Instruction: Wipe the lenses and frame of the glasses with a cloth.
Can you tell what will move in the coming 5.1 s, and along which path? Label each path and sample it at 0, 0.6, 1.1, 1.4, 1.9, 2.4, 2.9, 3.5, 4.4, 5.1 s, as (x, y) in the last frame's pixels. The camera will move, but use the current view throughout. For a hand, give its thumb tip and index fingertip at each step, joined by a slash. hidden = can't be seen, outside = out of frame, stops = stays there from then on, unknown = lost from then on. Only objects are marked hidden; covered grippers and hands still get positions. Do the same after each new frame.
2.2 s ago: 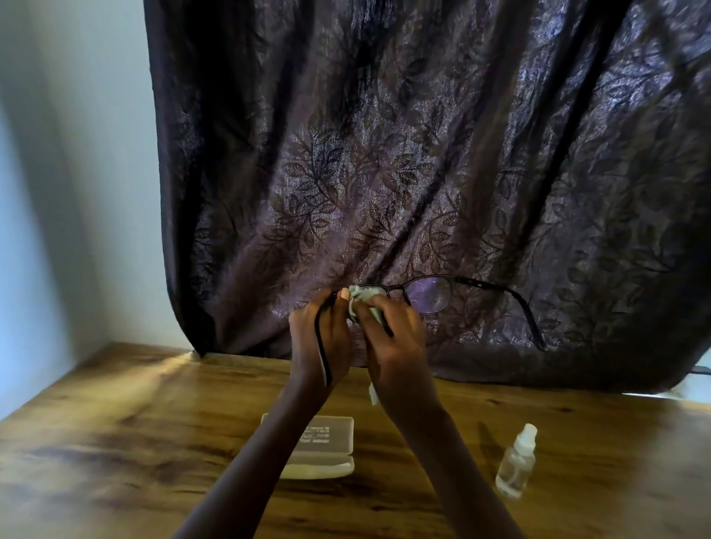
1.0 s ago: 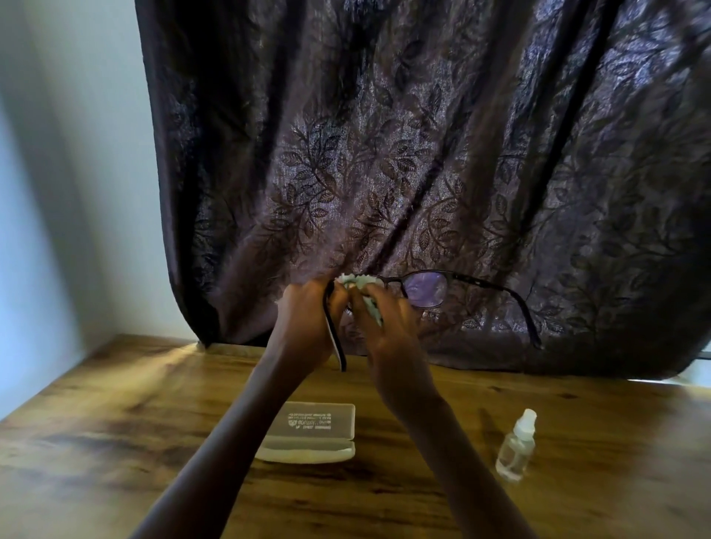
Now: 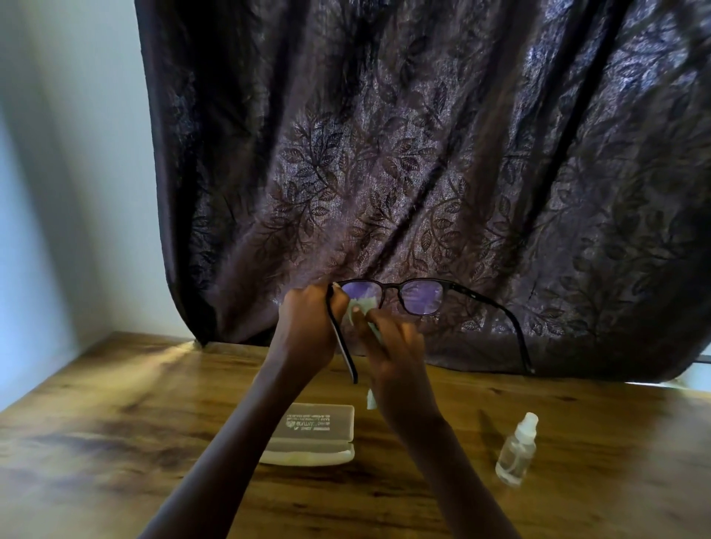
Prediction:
light green cleaning cloth: (363, 311) (379, 299) (416, 299) (410, 298) (406, 292) (409, 292) (414, 295) (421, 296) (408, 289) (421, 301)
left hand: (345, 291)/(336, 318) (337, 287)/(332, 316) (333, 288)/(325, 311) (332, 284)/(324, 311) (331, 290)/(322, 310) (333, 284)/(326, 311) (336, 291)/(327, 302) (330, 279)/(320, 306) (337, 278)/(330, 308) (329, 285)/(316, 307)
right hand: (374, 340)/(357, 307) (386, 328)/(372, 294) (424, 324)/(421, 292) (422, 318)/(412, 288) (420, 316)/(411, 283) (421, 318)/(414, 283) (423, 337)/(420, 290) (433, 347)/(431, 297) (422, 326)/(414, 282) (437, 339)/(426, 295)

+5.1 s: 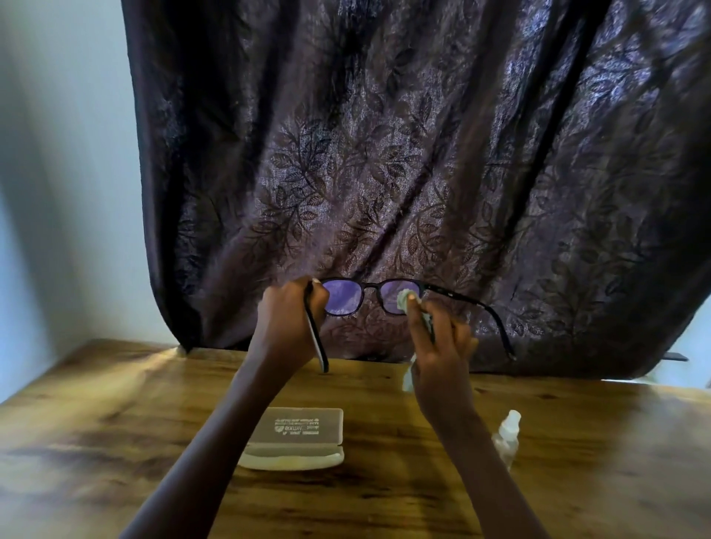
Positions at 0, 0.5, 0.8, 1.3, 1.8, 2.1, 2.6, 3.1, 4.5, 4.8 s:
black-framed glasses: (370, 290) (370, 290) (385, 288) (383, 289) (380, 299) (390, 309) (373, 342) (354, 355) (353, 345) (356, 364)
light green cleaning cloth: (409, 303) (404, 306) (411, 285) (416, 287) (405, 338) (420, 347) (388, 392) (432, 402) (443, 389) (367, 387)
left hand: (319, 288)/(306, 310) (315, 282)/(311, 310) (329, 284)/(323, 317) (329, 287)/(324, 315) (326, 296)/(320, 324) (338, 293)/(330, 318) (344, 309)/(343, 298) (343, 343)/(345, 350) (337, 340)/(345, 334) (350, 354)/(363, 340)
right hand: (425, 341)/(414, 298) (425, 339)/(409, 300) (423, 320)/(416, 278) (419, 333)/(419, 282) (424, 328)/(416, 304) (435, 316)/(434, 301) (399, 363)/(401, 361) (448, 382)/(434, 369) (462, 357)/(454, 348) (381, 355)/(378, 334)

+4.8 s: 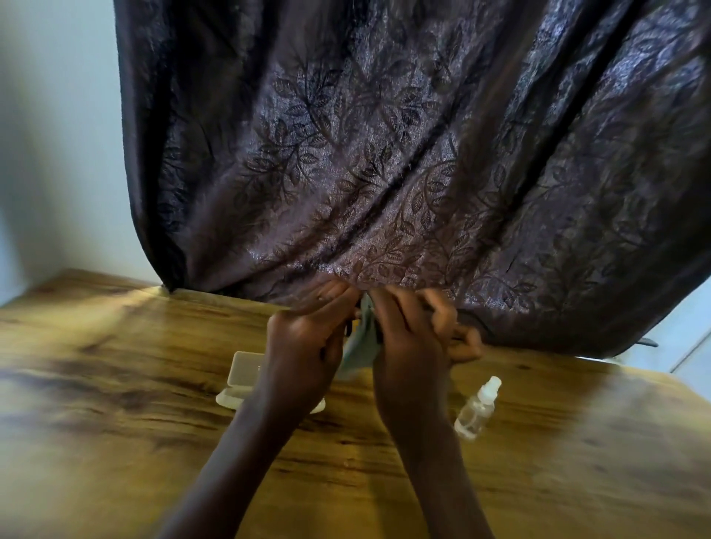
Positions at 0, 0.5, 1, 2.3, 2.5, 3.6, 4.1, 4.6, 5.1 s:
black-framed glasses: (351, 317) (367, 295) (345, 253) (379, 180) (375, 179) (366, 181) (370, 180) (373, 184) (379, 187)
light green cleaning cloth: (360, 341) (415, 334) (431, 310) (406, 216) (383, 220) (392, 230) (376, 224) (371, 233) (368, 241)
left hand: (346, 306)/(360, 293) (348, 289)/(364, 280) (316, 248)/(329, 240) (374, 168)/(375, 181) (362, 167)/(366, 175) (344, 171)/(358, 173) (355, 170)/(362, 176) (361, 176)/(365, 186) (368, 184)/(367, 196)
right hand: (378, 310)/(376, 289) (418, 304)/(417, 289) (450, 281)/(439, 268) (412, 185)/(414, 171) (415, 199)/(411, 168) (415, 203)/(413, 178) (408, 200)/(402, 167) (410, 204)/(399, 176) (400, 211)/(391, 184)

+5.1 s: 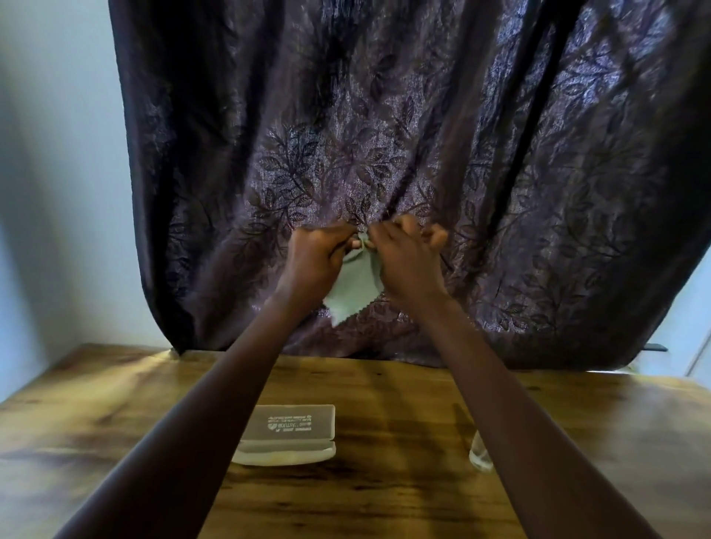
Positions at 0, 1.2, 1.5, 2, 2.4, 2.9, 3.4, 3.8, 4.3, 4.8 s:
black-framed glasses: (357, 237) (348, 275) (346, 282) (343, 263) (340, 246) (335, 223) (339, 215) (322, 217) (321, 217) (315, 220)
light green cleaning cloth: (355, 284) (417, 273) (410, 280) (392, 291) (376, 300) (354, 313) (347, 311) (397, 299) (399, 304) (412, 309)
left hand: (347, 236)/(348, 246) (329, 317)/(329, 305) (341, 343)/(320, 336) unknown
right hand: (381, 254)/(369, 232) (436, 239)/(425, 238) (430, 243)/(423, 245) unknown

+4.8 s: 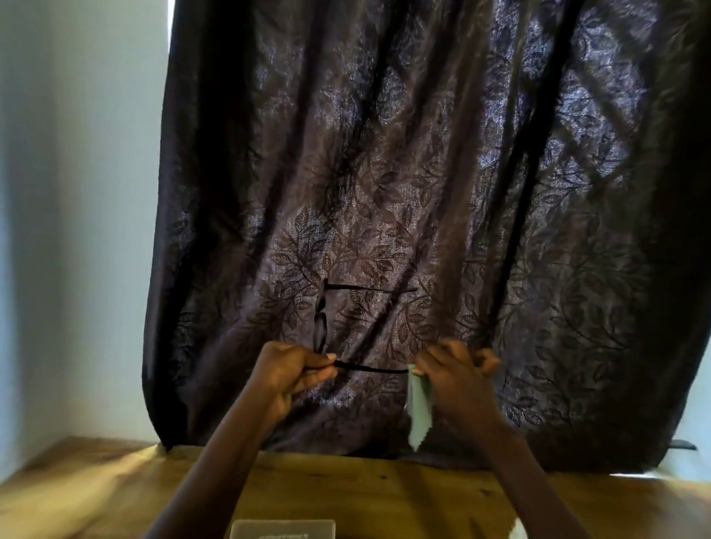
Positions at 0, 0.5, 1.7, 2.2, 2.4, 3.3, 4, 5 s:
black-framed glasses: (322, 316) (341, 322) (347, 323) (346, 355) (346, 365) (318, 358) (416, 428) (421, 415)
light green cleaning cloth: (419, 408) (370, 412) (365, 402) (384, 442) (378, 459) (410, 456) (398, 495) (385, 490)
left hand: (333, 361)/(332, 364) (352, 369)/(352, 368) (363, 366)/(364, 365) (352, 400)/(353, 399) (358, 413)/(358, 411) (324, 405)/(318, 410) (348, 424)/(355, 421) (368, 439)/(378, 431)
right hand: (427, 386)/(416, 364) (388, 404)/(377, 378) (384, 374)/(376, 354) (400, 416)/(391, 400) (395, 433)/(383, 408) (417, 449)/(409, 422) (417, 467)/(403, 448) (397, 450)/(376, 454)

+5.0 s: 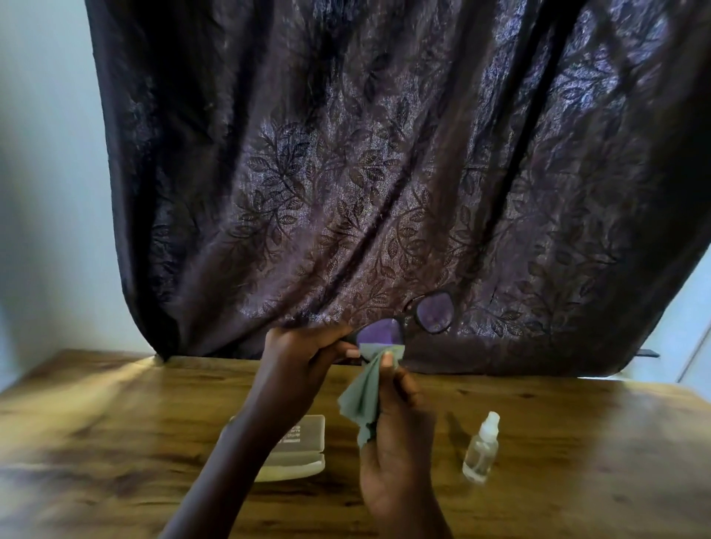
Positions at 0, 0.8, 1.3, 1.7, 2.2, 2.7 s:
black-framed glasses: (407, 321) (393, 335) (395, 331) (387, 331) stops
light green cleaning cloth: (368, 389) (370, 386) (328, 404) (372, 385) (312, 403) (369, 384)
left hand: (352, 345)/(362, 337) (338, 350)/(344, 337) (339, 351)/(342, 333) (330, 350)/(337, 341) (327, 350)/(331, 336) (328, 356)/(336, 341)
right hand: (381, 354)/(360, 357) (385, 346)/(359, 355) (338, 367)/(323, 370) (386, 342)/(362, 334) (323, 371)/(303, 364) (385, 341)/(357, 340)

